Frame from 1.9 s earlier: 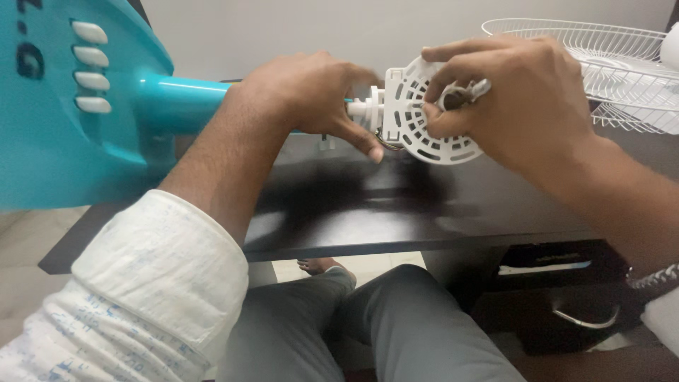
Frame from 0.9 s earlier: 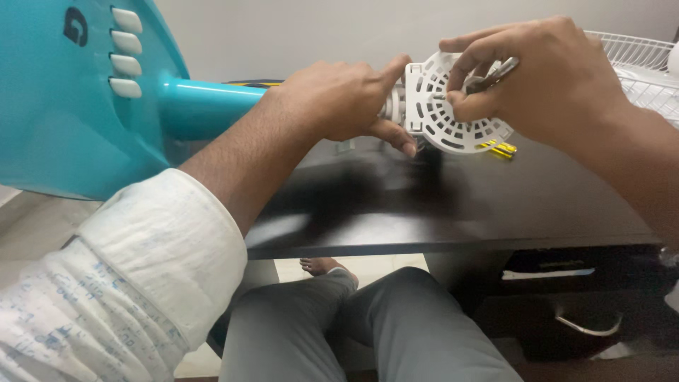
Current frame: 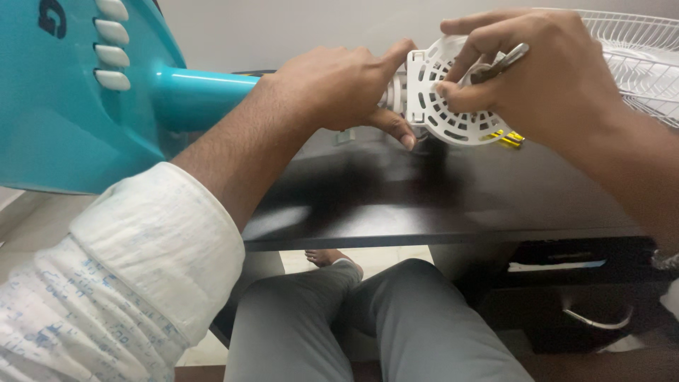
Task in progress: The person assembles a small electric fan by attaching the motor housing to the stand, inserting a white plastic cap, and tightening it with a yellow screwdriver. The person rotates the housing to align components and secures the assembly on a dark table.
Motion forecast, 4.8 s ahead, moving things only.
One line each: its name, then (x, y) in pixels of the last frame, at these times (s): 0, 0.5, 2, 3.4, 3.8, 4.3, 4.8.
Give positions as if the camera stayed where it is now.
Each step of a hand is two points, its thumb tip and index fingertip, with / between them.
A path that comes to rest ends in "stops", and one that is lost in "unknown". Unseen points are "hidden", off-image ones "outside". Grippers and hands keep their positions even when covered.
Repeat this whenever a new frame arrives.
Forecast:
left hand: (407, 149)/(402, 41) (408, 146)/(402, 42) (413, 151)/(409, 43) (403, 151)/(405, 50) (399, 152)/(404, 55) (398, 154)/(402, 64) (398, 154)/(398, 66)
right hand: (447, 91)/(464, 81) (456, 88)/(462, 67) (450, 94)/(467, 76) (439, 97)/(455, 87) (439, 103)/(457, 93) (436, 106)/(455, 98) (435, 104)/(450, 95)

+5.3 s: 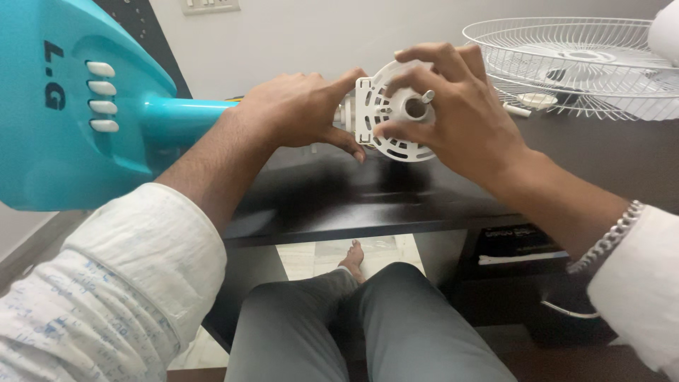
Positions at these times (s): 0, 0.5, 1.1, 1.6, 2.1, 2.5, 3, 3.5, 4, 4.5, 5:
yellow screwdriver: (451, 143) (451, 143) (451, 136) (462, 119) (474, 106) (468, 53) (447, 78) (453, 71) (450, 67) (444, 38) (405, 21)
left hand: (362, 163)/(359, 82) (349, 157)/(344, 77) (354, 160)/(347, 73) (360, 165)/(353, 84) (362, 162)/(351, 78) (363, 158)/(347, 74) (363, 160)/(348, 73) (363, 158)/(347, 74) (361, 159)/(345, 78) stops
right hand: (385, 137)/(401, 96) (467, 128)/(479, 113) (457, 139)/(466, 131) (465, 124)/(475, 134) (473, 116)/(472, 106) (492, 64)/(491, 39) (472, 76)/(475, 65) (471, 81)/(467, 77) (455, 95)/(459, 59) (462, 66)/(468, 48) (420, 30)/outside

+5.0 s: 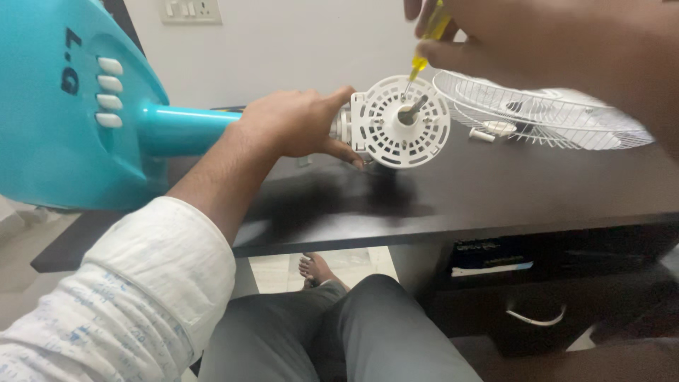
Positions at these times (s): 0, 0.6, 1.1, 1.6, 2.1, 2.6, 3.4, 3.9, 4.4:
yellow screwdriver: (425, 50) (432, 80) (433, 80) (433, 79) (436, 81) (433, 81) (436, 67) (432, 70) (429, 78)
right hand: (421, 55)/(428, 23) (416, 92)/(420, 53) (439, 52)/(425, 29) (450, 75)/(441, 30) (449, 62)/(438, 4) (446, 76)/(433, 27) (452, 55)/(439, 18) (433, 79)/(431, 43) (430, 78)/(430, 42)

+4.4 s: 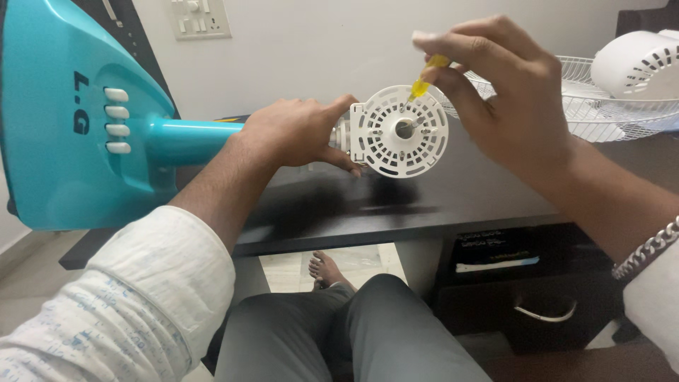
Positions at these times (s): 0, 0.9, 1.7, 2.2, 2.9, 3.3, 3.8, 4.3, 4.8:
teal table fan with white motor housing: (189, 141) (188, 142) (188, 142) (191, 144) (188, 148) (192, 151) (196, 154) (189, 143) (186, 142)
yellow screwdriver: (423, 82) (422, 79) (422, 73) (446, 74) (435, 86) (427, 99) (427, 93) (463, 49) (482, 111)
right hand: (424, 81)/(422, 46) (433, 63)/(422, 38) (416, 80)/(419, 51) (440, 49)/(460, 43) (452, 96)/(458, 81) (439, 96)/(473, 104) (449, 79)/(462, 83) (480, 61)/(484, 51) (480, 128)/(483, 108)

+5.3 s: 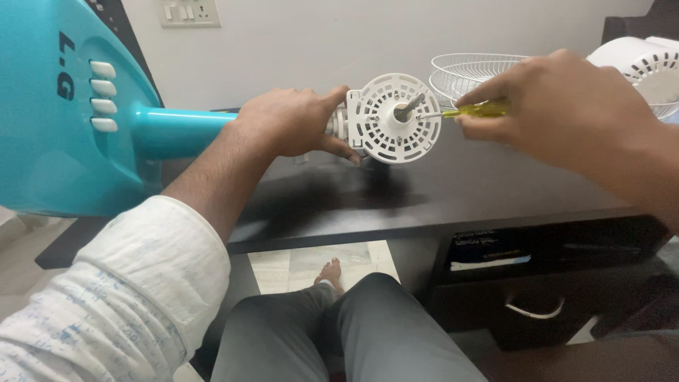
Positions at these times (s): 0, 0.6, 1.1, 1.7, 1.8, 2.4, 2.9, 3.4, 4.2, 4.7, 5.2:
yellow screwdriver: (470, 110) (453, 103) (444, 85) (447, 86) (444, 94) (452, 85) (452, 84) (449, 94) (449, 89) (443, 96) (454, 95)
right hand: (465, 129)/(469, 106) (459, 98)/(469, 64) (449, 77)/(458, 49) (444, 87)/(446, 50) (449, 83)/(450, 55) (456, 78)/(455, 51) (459, 83)/(460, 57) (457, 86)/(461, 61) (455, 91)/(462, 66) (451, 92)/(459, 67) (449, 104)/(455, 76)

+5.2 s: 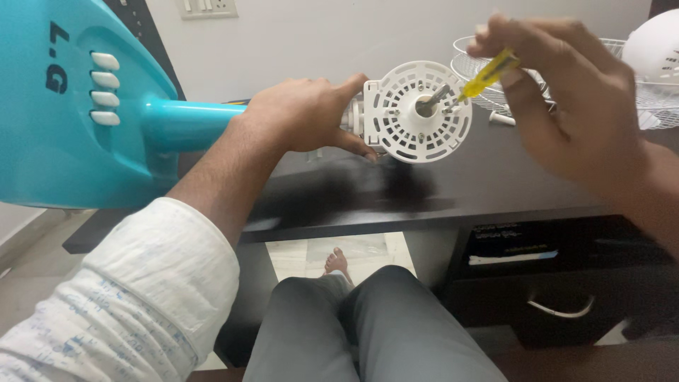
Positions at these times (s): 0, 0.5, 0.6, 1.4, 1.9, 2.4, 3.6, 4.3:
yellow screwdriver: (484, 77) (479, 72) (479, 77) (484, 71) (481, 79) (471, 99) (485, 105) (466, 151)
left hand: (371, 163)/(354, 83) (372, 161)/(352, 83) (372, 161)/(353, 81) (371, 161)/(352, 82) (373, 163)/(354, 83) (373, 163)/(357, 82) (373, 159)/(355, 75) (357, 155)/(349, 78)
right hand: (478, 89)/(486, 55) (476, 81)/(487, 48) (476, 78)/(488, 44) (484, 62)/(494, 27) (480, 78)/(492, 40) (462, 119)/(467, 83) (463, 117)/(487, 84) (451, 171)/(464, 141)

